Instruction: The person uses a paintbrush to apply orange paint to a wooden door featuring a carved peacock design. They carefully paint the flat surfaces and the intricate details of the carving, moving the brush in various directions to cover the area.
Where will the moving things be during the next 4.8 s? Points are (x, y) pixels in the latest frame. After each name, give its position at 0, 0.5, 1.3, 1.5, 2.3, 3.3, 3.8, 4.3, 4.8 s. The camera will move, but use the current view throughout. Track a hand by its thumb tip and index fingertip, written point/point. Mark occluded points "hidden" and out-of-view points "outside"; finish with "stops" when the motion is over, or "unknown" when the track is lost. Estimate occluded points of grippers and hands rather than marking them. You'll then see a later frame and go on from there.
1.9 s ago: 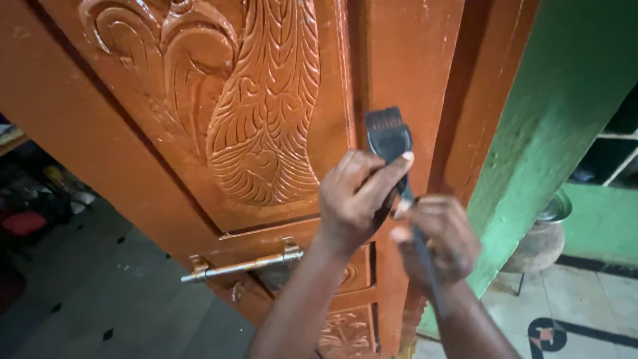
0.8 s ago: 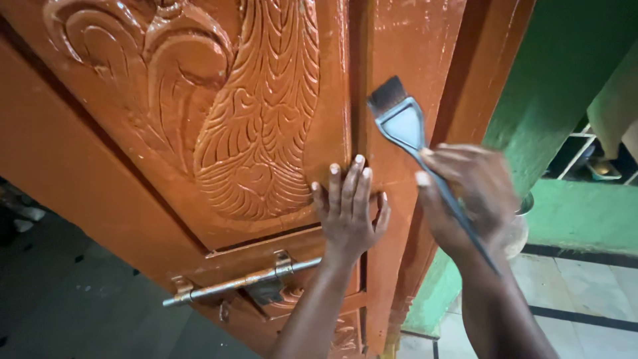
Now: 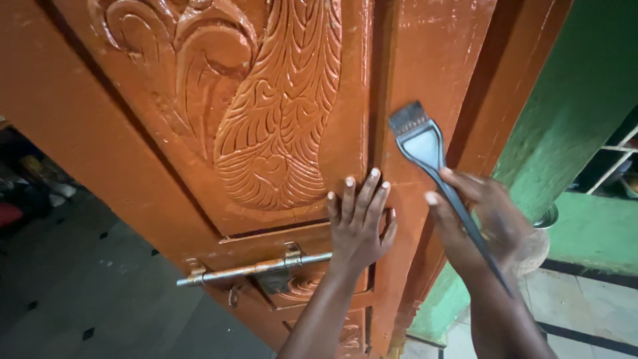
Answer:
black flat brush with long tapered handle: (445, 185) (450, 189) (473, 204) (489, 159) (534, 133) (473, 226) (479, 227) (478, 229) (491, 203)
right hand: (437, 198)/(451, 184) (445, 191)/(454, 181) (457, 208)/(458, 195) (478, 162)/(478, 151) (523, 126)/(531, 122) (466, 226)/(471, 215) (469, 219)/(476, 209) (467, 226)/(473, 219) (482, 197)/(493, 192)

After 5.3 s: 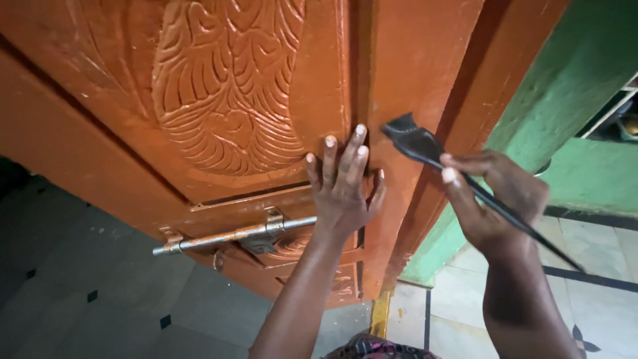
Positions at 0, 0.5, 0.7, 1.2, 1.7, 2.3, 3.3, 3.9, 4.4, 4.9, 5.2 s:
black flat brush with long tapered handle: (461, 177) (455, 179) (451, 171) (452, 165) (435, 191) (433, 193) (442, 200) (424, 208) (412, 208) (436, 209) (457, 192)
left hand: (379, 169)/(362, 147) (378, 169)/(361, 146) (377, 170)/(362, 147) (379, 170)/(362, 147) (381, 178)/(359, 152) (378, 178)/(359, 154) (374, 196)/(367, 170) (363, 215)/(358, 194) (385, 211)/(376, 187) (384, 198)/(371, 173) (379, 196)/(369, 173)
right hand: (446, 165)/(454, 165) (427, 166)/(428, 158) (433, 161)/(440, 155) (431, 159)/(447, 146) (410, 186)/(413, 177) (405, 190)/(416, 178) (427, 191)/(438, 183) (405, 201)/(410, 189) (404, 204)/(409, 197) (424, 201)/(427, 192) (444, 185)/(447, 173)

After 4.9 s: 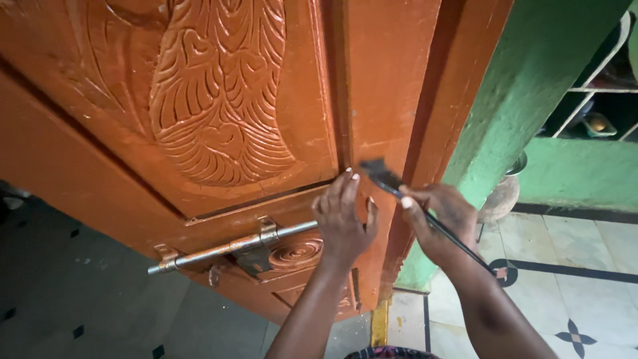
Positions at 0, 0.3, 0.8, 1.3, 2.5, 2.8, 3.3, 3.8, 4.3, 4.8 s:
black flat brush with long tapered handle: (415, 206) (433, 189) (457, 173) (439, 199) (418, 231) (436, 185) (431, 223) (420, 227) (397, 231) (395, 230)
left hand: (368, 201)/(354, 177) (364, 199)/(352, 177) (365, 202)/(355, 179) (366, 198)/(359, 179) (359, 199)/(352, 181) (360, 203)/(353, 180) (362, 205)/(345, 183) (365, 211)/(343, 187) (363, 212)/(334, 184) (347, 212)/(335, 188)
right hand: (404, 200)/(405, 191) (421, 183)/(423, 172) (453, 176)/(451, 154) (426, 191)/(427, 180) (413, 228)/(411, 213) (435, 182)/(431, 171) (425, 210)/(421, 207) (413, 212)/(411, 204) (381, 225)/(386, 205) (380, 222)/(383, 205)

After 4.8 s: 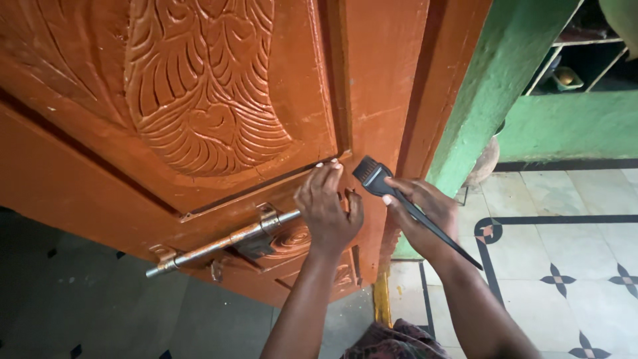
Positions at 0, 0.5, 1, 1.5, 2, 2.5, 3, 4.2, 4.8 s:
black flat brush with long tapered handle: (405, 203) (401, 199) (395, 205) (401, 202) (402, 206) (429, 153) (416, 171) (450, 172) (462, 170)
left hand: (351, 191)/(336, 167) (349, 190)/(339, 168) (349, 189)/(338, 169) (348, 189)/(341, 169) (349, 190)/(347, 171) (349, 190)/(346, 174) (349, 190)/(346, 175) (349, 191)/(349, 182) (351, 193)/(348, 184)
right hand: (387, 198)/(390, 179) (383, 192)/(383, 175) (381, 197)/(383, 179) (386, 197)/(390, 178) (384, 202)/(386, 188) (413, 144)/(424, 130) (399, 164)/(406, 154) (425, 162)/(434, 147) (444, 164)/(455, 148)

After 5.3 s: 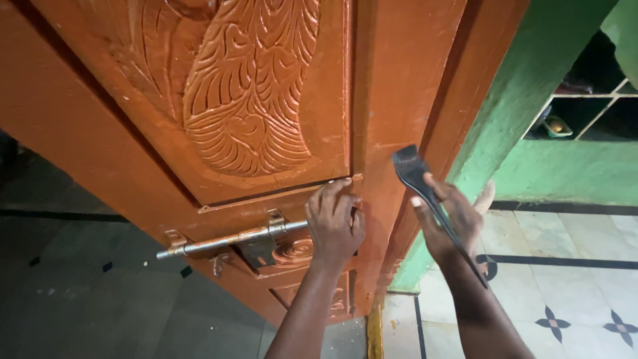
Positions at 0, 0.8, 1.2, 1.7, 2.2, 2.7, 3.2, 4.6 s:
black flat brush with long tapered handle: (434, 204) (434, 212) (428, 215) (474, 179) (448, 184) (430, 191) (488, 142) (458, 173)
right hand: (415, 200)/(430, 182) (422, 204)/(422, 198) (415, 206)/(414, 205) (450, 173)/(452, 156) (419, 178)/(423, 170) (407, 183)/(411, 175) (453, 130)/(462, 125) (423, 160)/(430, 157)

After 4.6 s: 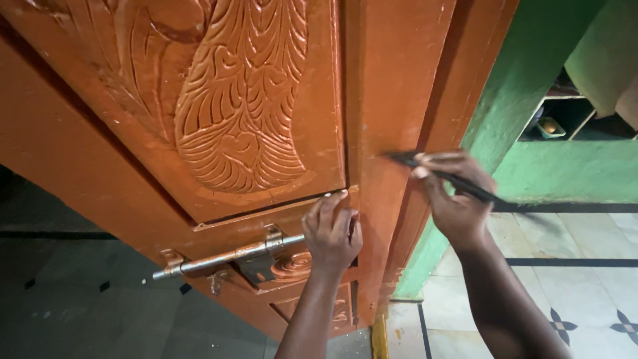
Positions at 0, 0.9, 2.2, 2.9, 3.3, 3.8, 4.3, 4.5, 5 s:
black flat brush with long tapered handle: (454, 181) (417, 210) (362, 187) (466, 168) (451, 176) (449, 191) (478, 130) (487, 78) (495, 15)
left hand: (353, 216)/(351, 215) (355, 217)/(353, 212) (329, 165)/(344, 155) (378, 169)/(347, 142) (383, 187)/(374, 168) (373, 196)/(372, 186) (413, 132)/(413, 106) (410, 86)/(403, 50) (419, 2)/outside
right hand: (418, 168)/(425, 165) (395, 193)/(391, 188) (398, 226)/(399, 207) (467, 177)/(469, 165) (453, 184)/(453, 169) (452, 195)/(452, 178) (479, 131)/(489, 128) (483, 84)/(500, 80) (516, 10)/(530, 14)

